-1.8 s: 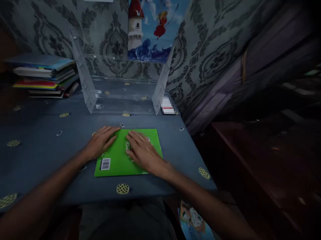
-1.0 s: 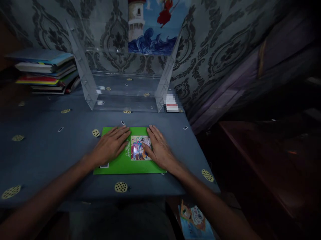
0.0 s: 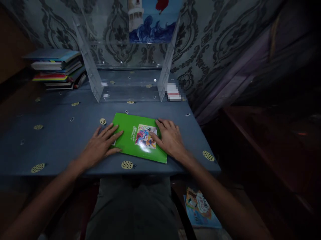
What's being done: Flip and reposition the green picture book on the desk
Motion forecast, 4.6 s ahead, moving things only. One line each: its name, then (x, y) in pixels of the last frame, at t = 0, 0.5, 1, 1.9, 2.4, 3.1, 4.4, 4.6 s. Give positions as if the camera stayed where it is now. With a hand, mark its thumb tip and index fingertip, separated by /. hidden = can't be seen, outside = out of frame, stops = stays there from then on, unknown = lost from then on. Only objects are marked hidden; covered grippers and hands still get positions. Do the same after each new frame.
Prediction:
green picture book: (139, 137) (131, 144) (132, 145) (131, 139) (130, 139) (130, 139) (127, 128) (126, 127)
left hand: (120, 149)/(122, 132) (115, 132)/(117, 128) (115, 132)/(116, 128) (130, 173)/(136, 149) (135, 179)/(149, 177) (106, 154)/(114, 148) (143, 144)/(141, 129) (142, 147)/(142, 130)
right hand: (150, 130)/(154, 121) (128, 133)/(128, 131) (115, 131)/(118, 119) (143, 120)/(143, 113) (142, 120)/(142, 113) (122, 167)/(121, 145) (145, 127)/(145, 117) (149, 122)/(148, 113)

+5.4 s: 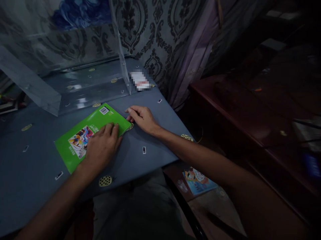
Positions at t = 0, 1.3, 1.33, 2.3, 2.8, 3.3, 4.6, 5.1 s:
left hand: (121, 135)/(119, 126) (115, 131)/(114, 128) stops
right hand: (127, 109)/(124, 117) (127, 109)/(125, 118) (127, 109)/(126, 118) (131, 106)/(130, 115) (131, 122)/(125, 119) (132, 123)/(126, 121) (131, 124)/(130, 128) (132, 123)/(127, 124)

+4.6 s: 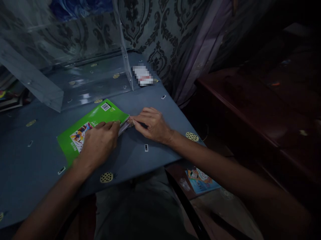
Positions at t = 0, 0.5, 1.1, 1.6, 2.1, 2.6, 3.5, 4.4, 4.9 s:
green picture book: (93, 132) (93, 132) (93, 133) (91, 132) (88, 135) (87, 135) (85, 134) (83, 136) (81, 136)
left hand: (116, 128)/(117, 126) (116, 128)/(118, 126) (117, 133)/(121, 124) (107, 146)/(106, 131) (102, 163)/(99, 145) (98, 164)/(97, 149) (86, 165)/(94, 155) (85, 170)/(97, 155) (84, 171)/(96, 156)
right hand: (133, 121)/(132, 125) (134, 120)/(129, 120) (131, 123)/(130, 125) (132, 129)/(129, 126) (124, 117)/(120, 112) (119, 112)/(114, 109) (112, 132)/(106, 132) (108, 165)/(96, 165) (108, 165)/(102, 165)

